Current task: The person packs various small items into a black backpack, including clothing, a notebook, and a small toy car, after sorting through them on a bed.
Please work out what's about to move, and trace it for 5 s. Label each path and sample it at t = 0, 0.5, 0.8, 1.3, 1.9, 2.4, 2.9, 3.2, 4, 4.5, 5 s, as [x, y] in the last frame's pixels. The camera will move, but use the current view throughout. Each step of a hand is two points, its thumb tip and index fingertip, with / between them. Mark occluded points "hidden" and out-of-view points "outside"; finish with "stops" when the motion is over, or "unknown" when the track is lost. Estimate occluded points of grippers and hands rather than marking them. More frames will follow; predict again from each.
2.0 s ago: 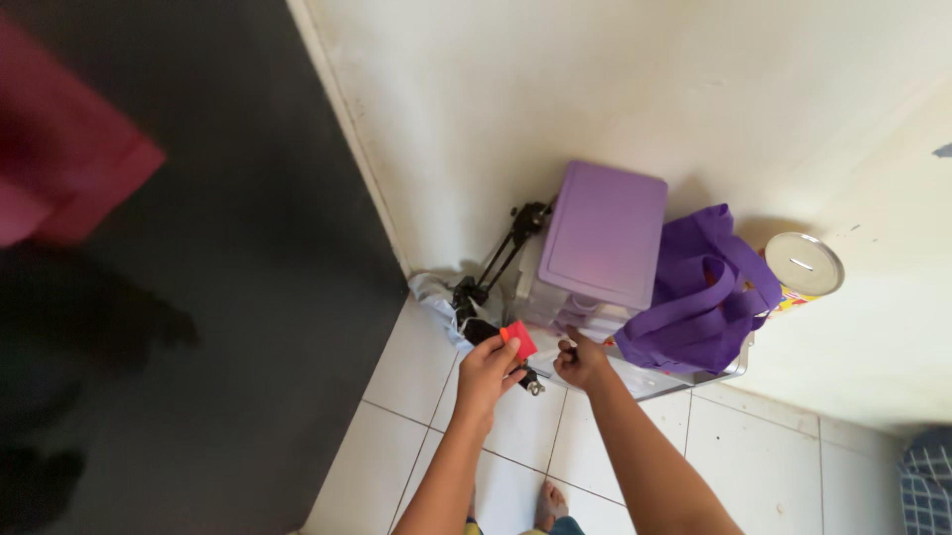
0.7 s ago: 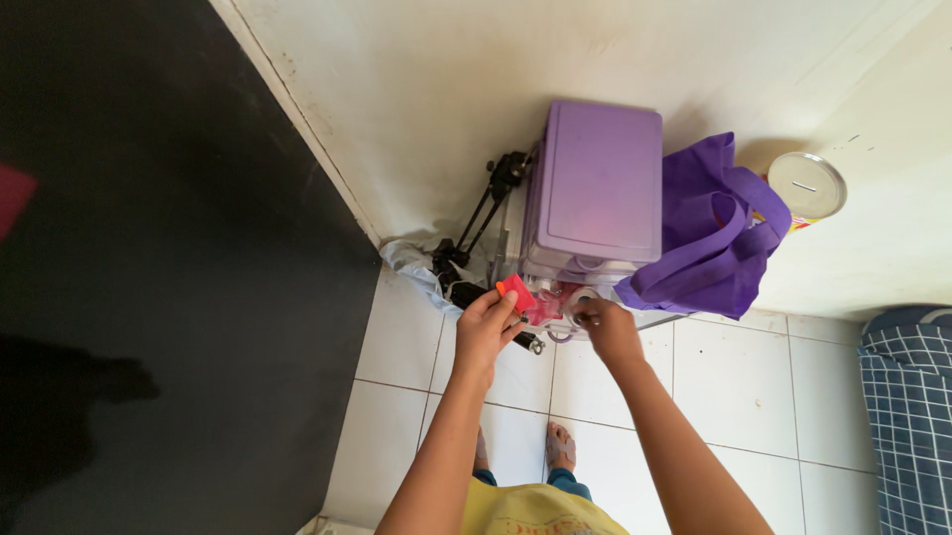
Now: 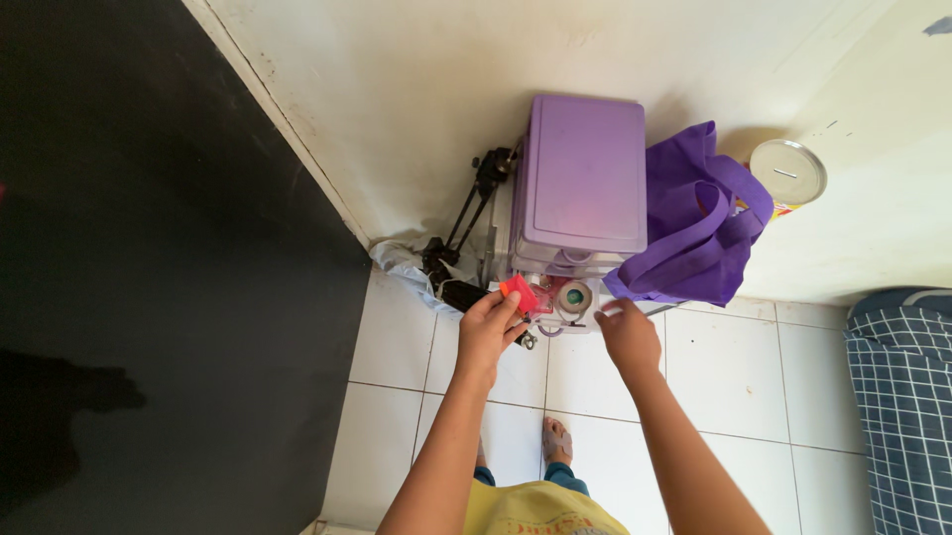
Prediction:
small pink-red square packet: [521, 294] [515, 297] [515, 299] [514, 301] [506, 306] [500, 302] [499, 310] [495, 313] [521, 297] [577, 229] [649, 182]
small orange clip: [506, 288] [500, 292] [500, 296] [499, 297] [491, 303] [485, 299] [485, 305] [479, 309] [512, 283] [571, 213] [650, 160]
clear plastic drawer with purple handle: [558, 303] [559, 297] [562, 276] [561, 276] [565, 274] [560, 313] [551, 325] stops
white printed paper sheet: hidden hidden hidden hidden hidden [537, 286] [531, 284] [544, 287] [559, 288] [653, 204] [713, 173]
left hand: [514, 296]/[516, 292] [508, 299]/[511, 295] [507, 301]/[511, 298] [507, 303]/[509, 299] [501, 308]/[502, 303] [494, 305]/[496, 301] [492, 310]/[494, 307] [489, 313]/[476, 302] [515, 302]/[530, 294] [610, 239]/[597, 229] [680, 193]/[661, 183]
right hand: [599, 319]/[605, 313] [590, 323]/[580, 321] [586, 296]/[582, 291] [587, 293]/[582, 288] [579, 288]/[556, 284] [573, 357]/[548, 362] [525, 304]/[536, 278] [546, 299]/[548, 282] [577, 321]/[584, 290] [675, 235]/[692, 219] [715, 232]/[718, 188]

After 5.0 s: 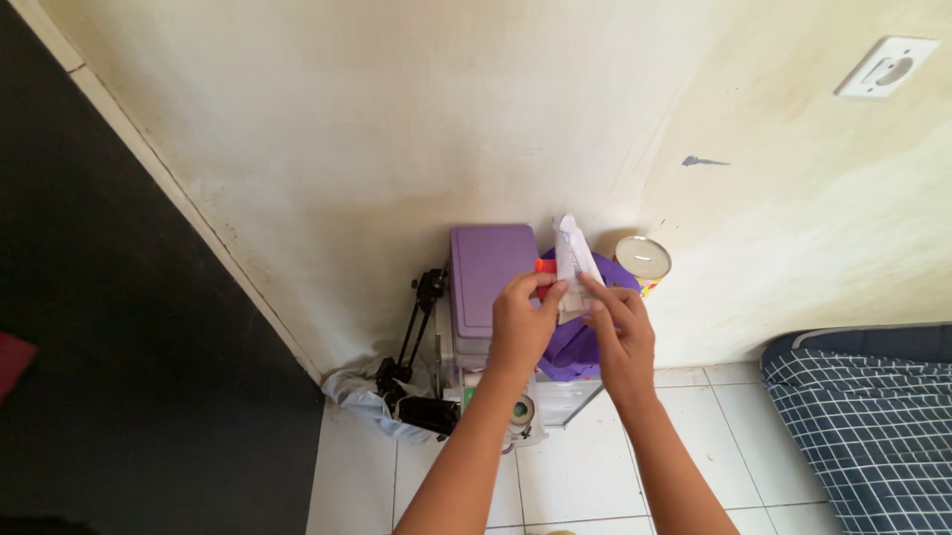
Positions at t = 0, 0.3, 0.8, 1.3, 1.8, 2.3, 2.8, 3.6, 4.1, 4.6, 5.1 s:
small pink-red square packet: [546, 279] [544, 279] [519, 281] [498, 291] [496, 309] [503, 311] hidden hidden hidden hidden hidden
small orange clip: [543, 266] [540, 273] [509, 277] [486, 288] [487, 303] [495, 305] hidden hidden hidden [393, 457] outside
white printed paper sheet: [574, 269] [571, 279] [582, 293] [586, 313] [584, 331] [571, 306] [544, 325] [529, 338] [507, 363] [528, 507] outside
left hand: [565, 284]/[554, 280] [558, 292]/[559, 291] [527, 295]/[531, 294] [502, 305]/[506, 306] [500, 324]/[502, 325] [507, 326]/[512, 325] [512, 317]/[520, 314] [526, 323]/[536, 316] [479, 330]/[475, 320] [437, 465]/[414, 452] outside
right hand: [591, 306]/[585, 277] [582, 312]/[588, 271] [627, 265]/[624, 260] [639, 261]/[646, 239] [647, 270]/[633, 253] [617, 287]/[609, 258] [580, 331]/[554, 317] [568, 309]/[536, 299] [524, 300]/[519, 316] [477, 397]/[440, 373] outside

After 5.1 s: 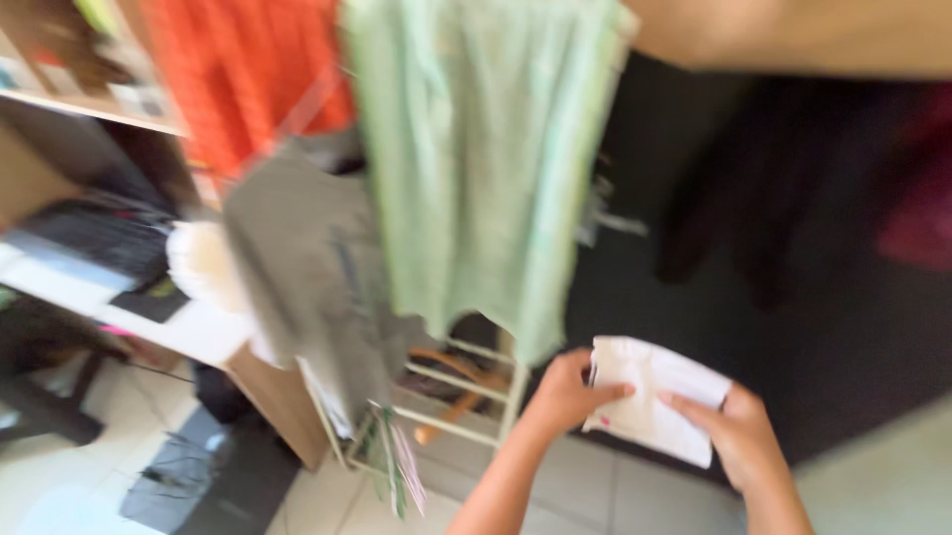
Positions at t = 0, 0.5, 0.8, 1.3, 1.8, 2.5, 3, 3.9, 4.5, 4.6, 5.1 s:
small pink-red square packet: hidden hidden [152, 383] [22, 376] [23, 334] [303, 348] outside outside outside outside outside
small orange clip: [612, 416] [310, 397] [135, 386] [63, 360] [3, 338] [284, 332] outside outside outside outside outside
white printed paper sheet: [654, 398] [270, 377] [121, 427] [122, 330] [127, 309] [9, 337] hidden hidden hidden hidden hidden
left hand: [626, 388]/[614, 370] [311, 368]/[314, 354] [161, 402]/[175, 398] [42, 384]/[47, 369] [30, 343]/[43, 329] [274, 386]/[292, 377] outside outside outside outside outside
right hand: [668, 401]/[672, 378] [395, 336]/[394, 327] [280, 381]/[283, 372] [213, 336]/[219, 331] [200, 315]/[226, 300] [318, 435]/[334, 411] outside outside outside outside outside

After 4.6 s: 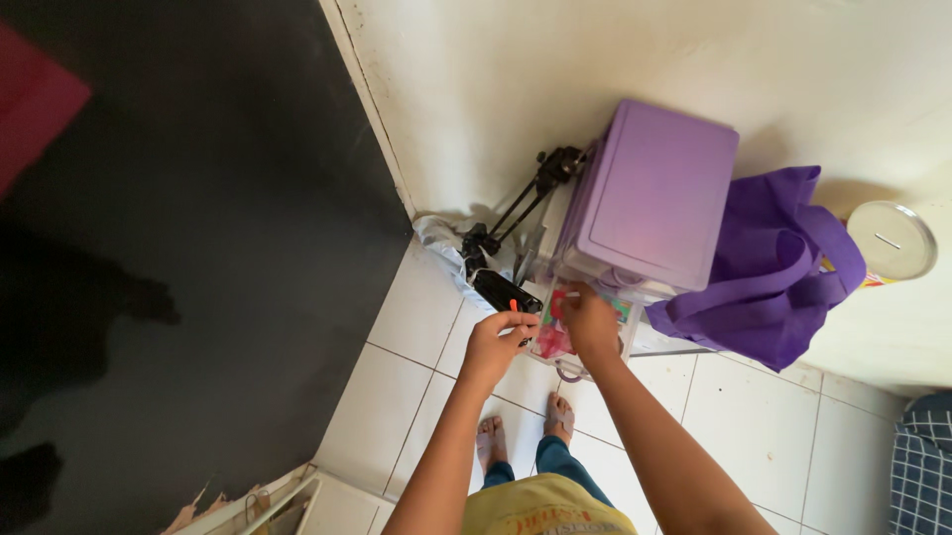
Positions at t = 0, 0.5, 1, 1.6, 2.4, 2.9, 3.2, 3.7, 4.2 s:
small orange clip: [513, 306] [540, 308] [572, 324] [563, 313] [579, 323] [564, 315] hidden hidden hidden
left hand: [525, 329]/[537, 320] [542, 324]/[533, 320] [574, 339]/[565, 331] [561, 322]/[558, 317] [578, 334]/[574, 329] [539, 312]/[541, 307] [517, 318]/[522, 309] [455, 303]/[452, 291] [380, 396]/[380, 388]
right hand: [567, 303]/[567, 291] [567, 310]/[567, 304] [583, 339]/[579, 335] [624, 341]/[628, 340] [584, 351]/[586, 335] [572, 324]/[574, 319] [568, 306]/[572, 299] [520, 301]/[518, 289] [425, 380]/[429, 376]

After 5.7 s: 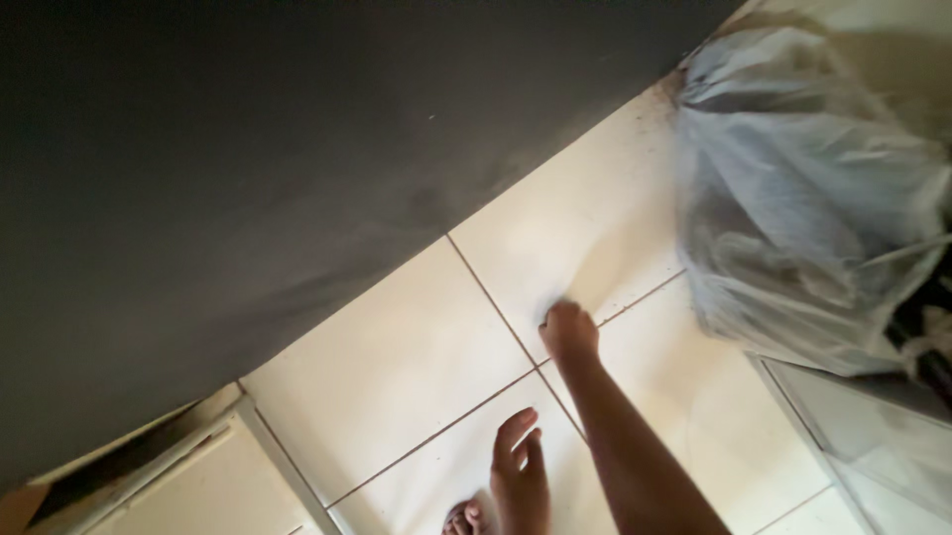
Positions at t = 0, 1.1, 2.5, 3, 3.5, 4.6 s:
right hand: [553, 317]/[557, 319] [550, 365]/[567, 369] unknown

